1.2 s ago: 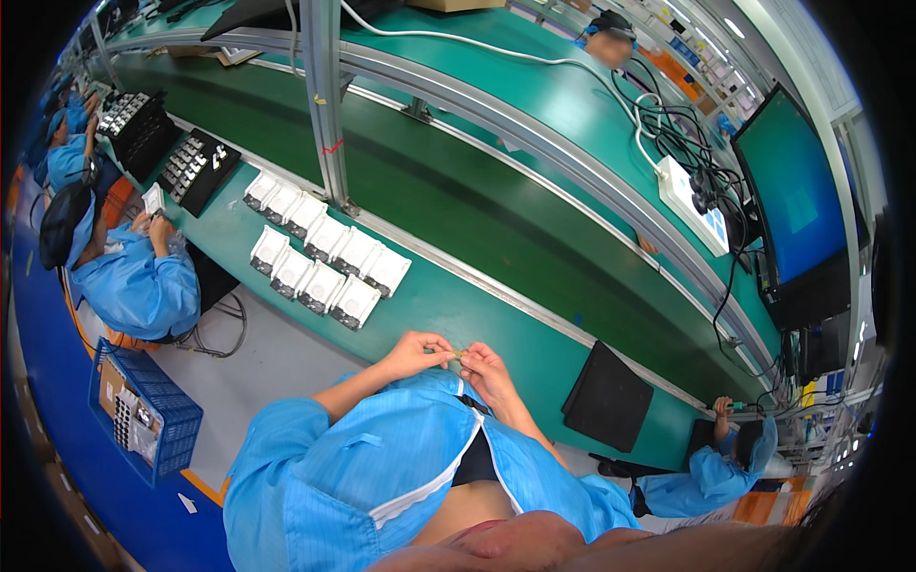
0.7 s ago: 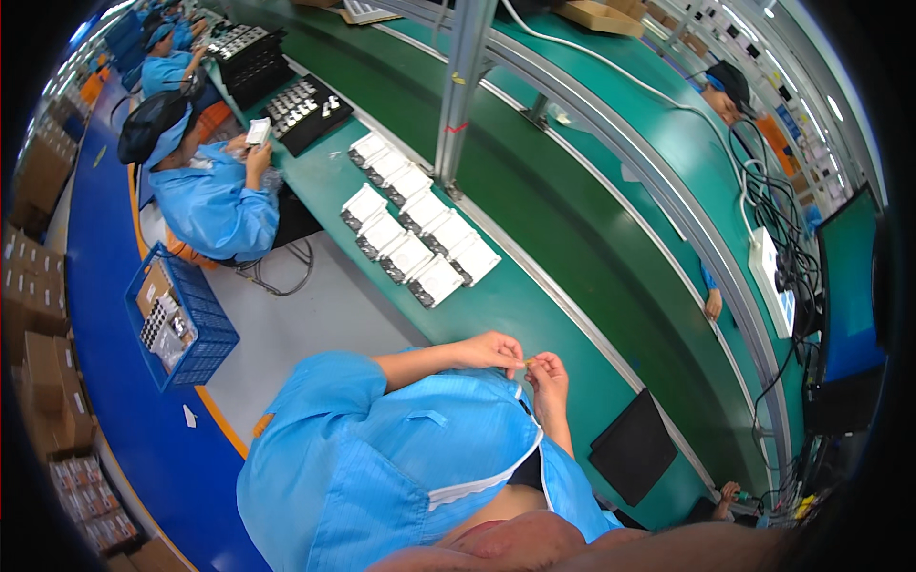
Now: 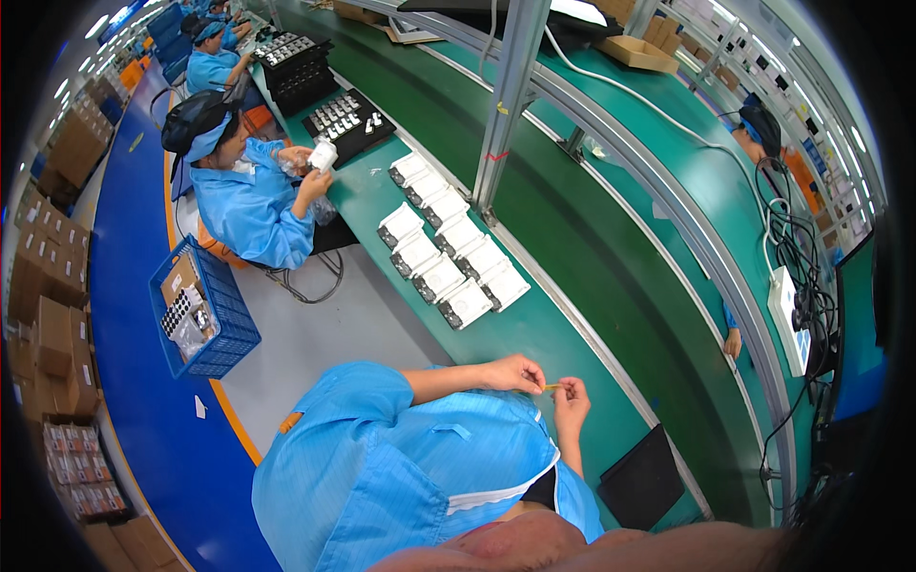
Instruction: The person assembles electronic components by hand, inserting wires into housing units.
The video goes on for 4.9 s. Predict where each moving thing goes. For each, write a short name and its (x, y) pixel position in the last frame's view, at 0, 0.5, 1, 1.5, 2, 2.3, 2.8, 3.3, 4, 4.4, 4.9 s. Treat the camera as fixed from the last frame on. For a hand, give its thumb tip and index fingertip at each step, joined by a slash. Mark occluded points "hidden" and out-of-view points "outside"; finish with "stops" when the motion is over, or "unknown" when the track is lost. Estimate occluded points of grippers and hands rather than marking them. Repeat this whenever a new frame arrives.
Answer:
small yellow rubber band: (552, 386) (542, 392) (523, 378) (524, 377) (530, 383) (533, 388) (531, 376) (596, 415) (670, 531) (670, 525) (679, 516)
left hand: (538, 393)/(540, 392) (532, 396)/(535, 393) (512, 378)/(514, 374) (518, 370)/(519, 369) (520, 380)/(524, 378) (525, 385)/(527, 384) (522, 374)/(523, 372) (515, 379)/(519, 375) (543, 450)/(579, 425) (533, 471)/(576, 434) unknown
right hand: (562, 387)/(564, 384) (551, 390)/(551, 389) (538, 381)/(540, 378) (528, 384)/(525, 382) (543, 385)/(538, 382) (538, 388)/(537, 387) (539, 381)/(535, 381) (605, 426)/(603, 423) (681, 536)/(689, 541) (682, 526)/(699, 526) (679, 523)/(689, 518)

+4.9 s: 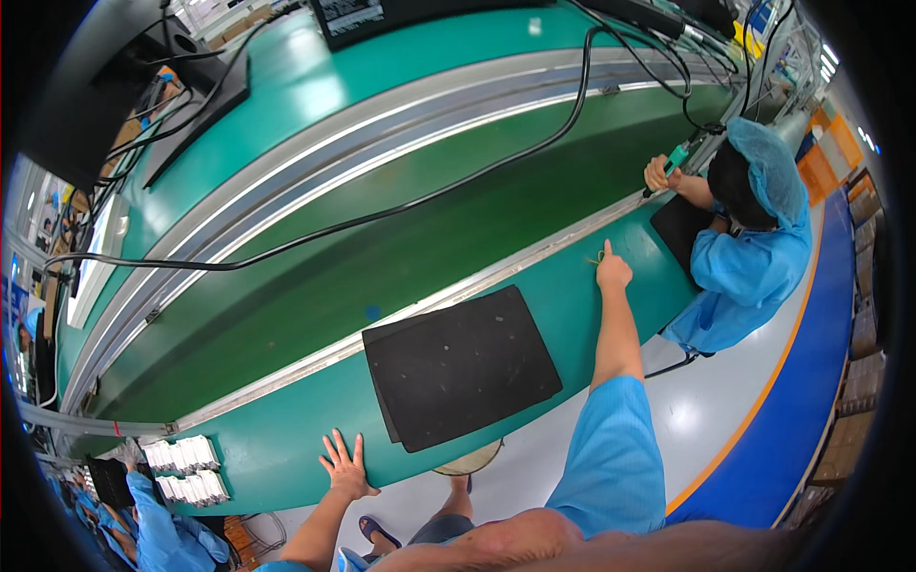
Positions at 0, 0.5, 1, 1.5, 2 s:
small yellow rubber band: (595, 259) (422, 438) (329, 476) (256, 496) (268, 481)
right hand: (607, 262)/(608, 240) (444, 439)/(444, 435) (311, 486)/(318, 482) (251, 492)/(253, 491) (267, 471)/(270, 470)

